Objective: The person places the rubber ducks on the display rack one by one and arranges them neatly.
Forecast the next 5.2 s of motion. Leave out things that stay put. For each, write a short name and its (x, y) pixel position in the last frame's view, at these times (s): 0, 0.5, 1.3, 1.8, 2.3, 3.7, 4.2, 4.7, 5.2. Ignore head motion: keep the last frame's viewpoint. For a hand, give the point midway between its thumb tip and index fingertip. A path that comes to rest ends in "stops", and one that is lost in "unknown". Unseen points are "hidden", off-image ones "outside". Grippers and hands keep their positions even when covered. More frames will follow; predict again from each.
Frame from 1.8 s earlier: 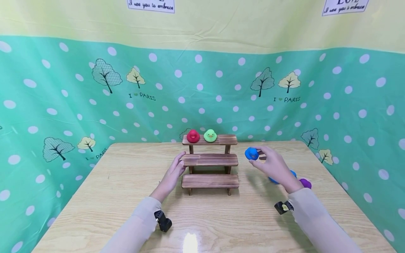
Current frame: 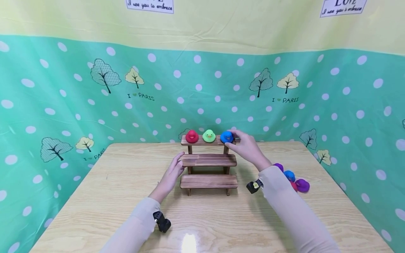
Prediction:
blue rubber duck: (272, 179) (272, 179) (272, 179) (272, 179) (272, 179) (274, 177) (273, 178) (273, 176) (269, 170)
right hand: (224, 138) (222, 137) (226, 137) (240, 143) (255, 154) (271, 180) (271, 180) (271, 178) (267, 173)

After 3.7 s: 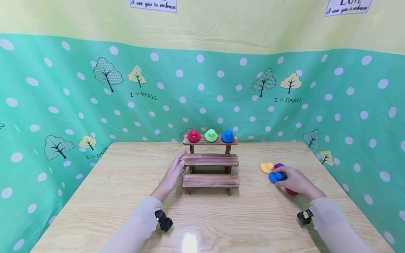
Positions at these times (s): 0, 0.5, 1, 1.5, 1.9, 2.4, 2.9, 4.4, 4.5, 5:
blue rubber duck: (276, 177) (275, 178) (275, 176) (272, 170) (265, 166) (254, 161) (237, 158) (195, 157) stops
right hand: (273, 180) (273, 181) (273, 179) (269, 173) (263, 168) (251, 163) (235, 161) (191, 159) stops

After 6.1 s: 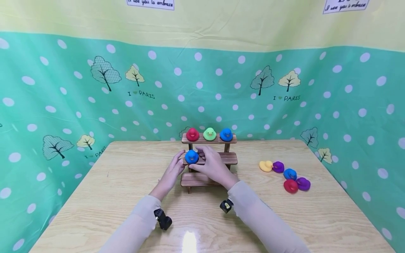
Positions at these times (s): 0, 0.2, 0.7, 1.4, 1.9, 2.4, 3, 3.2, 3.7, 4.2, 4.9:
right hand: (190, 157) (192, 158) (198, 159) (220, 161) (241, 161) (262, 166) (280, 175) (283, 177) (287, 185) (287, 188) (285, 188)

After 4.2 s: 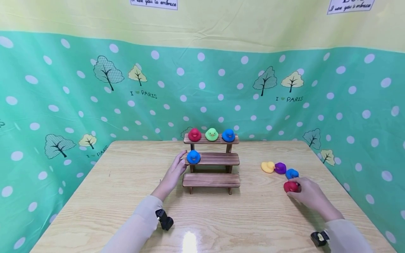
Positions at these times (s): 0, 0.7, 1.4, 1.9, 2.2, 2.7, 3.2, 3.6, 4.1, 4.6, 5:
red rubber duck: (291, 187) (290, 187) (285, 183) (277, 176) (270, 171) (257, 166) (243, 164) (231, 162) (218, 158) (213, 158) (213, 157)
right hand: (289, 189) (287, 189) (281, 184) (274, 177) (267, 174) (254, 169) (239, 167) (227, 164) (215, 160) (210, 159) (209, 158)

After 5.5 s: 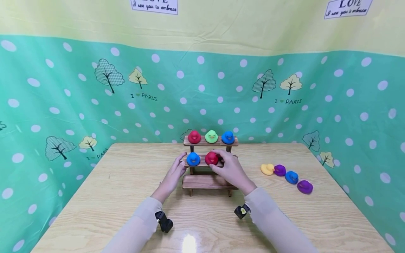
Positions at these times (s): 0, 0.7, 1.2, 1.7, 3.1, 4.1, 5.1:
right hand: (208, 159) (215, 161) (227, 161) (246, 160) (264, 166) (262, 173) (261, 169)

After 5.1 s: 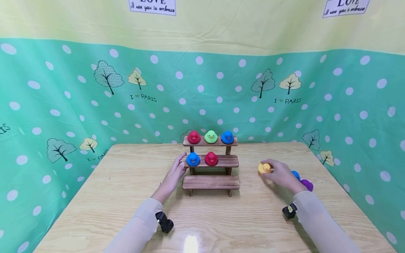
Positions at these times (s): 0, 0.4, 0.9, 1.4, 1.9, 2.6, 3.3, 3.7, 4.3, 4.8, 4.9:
yellow rubber duck: (265, 168) (262, 164) (255, 161) (241, 161) (232, 159) stops
right hand: (261, 169) (259, 165) (251, 162) (238, 161) (228, 160) (225, 160) (226, 161) (233, 161) (254, 161) (270, 161) (272, 163)

